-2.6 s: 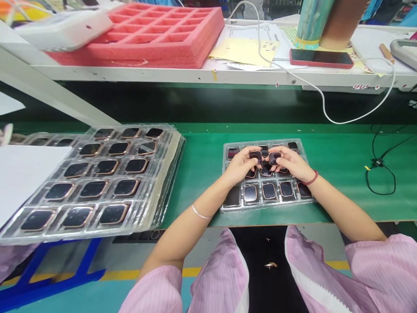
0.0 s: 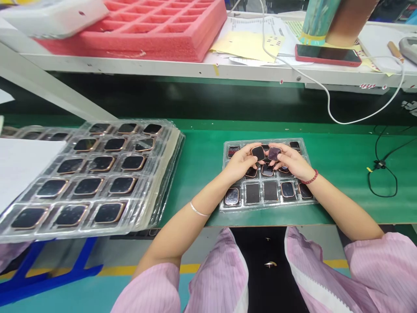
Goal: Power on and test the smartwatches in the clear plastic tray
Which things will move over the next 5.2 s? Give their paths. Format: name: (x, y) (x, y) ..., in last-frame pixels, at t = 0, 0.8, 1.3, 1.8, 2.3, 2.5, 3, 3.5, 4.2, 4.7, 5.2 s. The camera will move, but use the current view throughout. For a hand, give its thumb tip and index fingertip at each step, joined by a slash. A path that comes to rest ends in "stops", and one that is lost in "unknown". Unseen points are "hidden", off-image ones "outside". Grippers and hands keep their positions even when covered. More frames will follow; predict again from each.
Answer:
left hand: (261, 158)/(263, 145) (261, 160)/(264, 151) (261, 161)/(264, 153) (261, 161)/(264, 153) (260, 162)/(264, 154) (260, 162)/(264, 154) (260, 161)/(264, 153) (262, 162)/(263, 153) (256, 166)/(263, 149) (259, 164)/(262, 149) (261, 158)/(262, 149)
right hand: (274, 156)/(268, 147) (272, 161)/(268, 155) (271, 161)/(268, 156) (271, 161)/(268, 157) (272, 163)/(268, 157) (272, 163)/(267, 157) (271, 163)/(267, 157) (272, 163)/(268, 153) (277, 166)/(268, 152) (274, 165)/(267, 152) (273, 161)/(269, 153)

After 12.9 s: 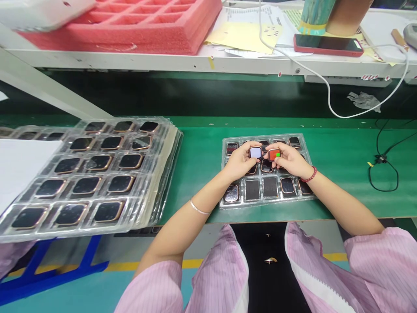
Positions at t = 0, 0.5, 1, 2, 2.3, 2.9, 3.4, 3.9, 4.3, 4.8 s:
left hand: (256, 161)/(261, 146) (258, 159)/(261, 146) (258, 160)/(261, 148) (258, 159)/(261, 148) (258, 159)/(262, 148) (258, 160)/(262, 149) (258, 159)/(262, 149) (257, 160)/(262, 149) (255, 161)/(262, 147) (262, 156)/(262, 151)

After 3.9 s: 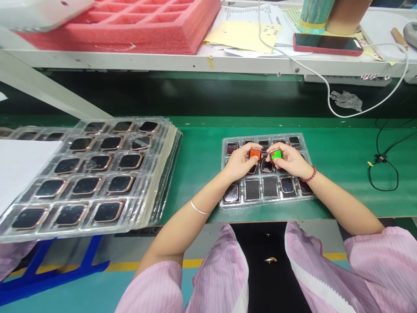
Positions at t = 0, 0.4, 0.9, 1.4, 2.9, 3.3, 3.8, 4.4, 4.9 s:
left hand: (257, 159)/(262, 149) (255, 161)/(261, 147) (262, 156)/(262, 150) (265, 155)/(262, 157) (261, 156)/(261, 150) (260, 151)/(260, 153) (260, 158)/(261, 146) stops

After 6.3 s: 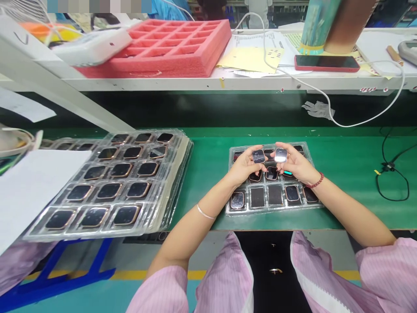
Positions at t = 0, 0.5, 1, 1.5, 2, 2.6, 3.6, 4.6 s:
rose gold smartwatch: (259, 156) (251, 151) (261, 159) (263, 162) (262, 163) (263, 163) (263, 163) (281, 211)
left hand: (265, 166)/(262, 147) (246, 141)/(262, 153) (265, 170)/(264, 152) (264, 169)/(268, 155) (264, 168)/(268, 155) (266, 169)/(269, 157) (265, 169)/(269, 157) (269, 240)/(299, 198)
right hand: (276, 166)/(273, 145) (292, 140)/(274, 154) (276, 167)/(274, 151) (276, 169)/(272, 160) (276, 167)/(273, 158) (276, 167)/(273, 158) (277, 167)/(272, 160) (284, 154)/(276, 145)

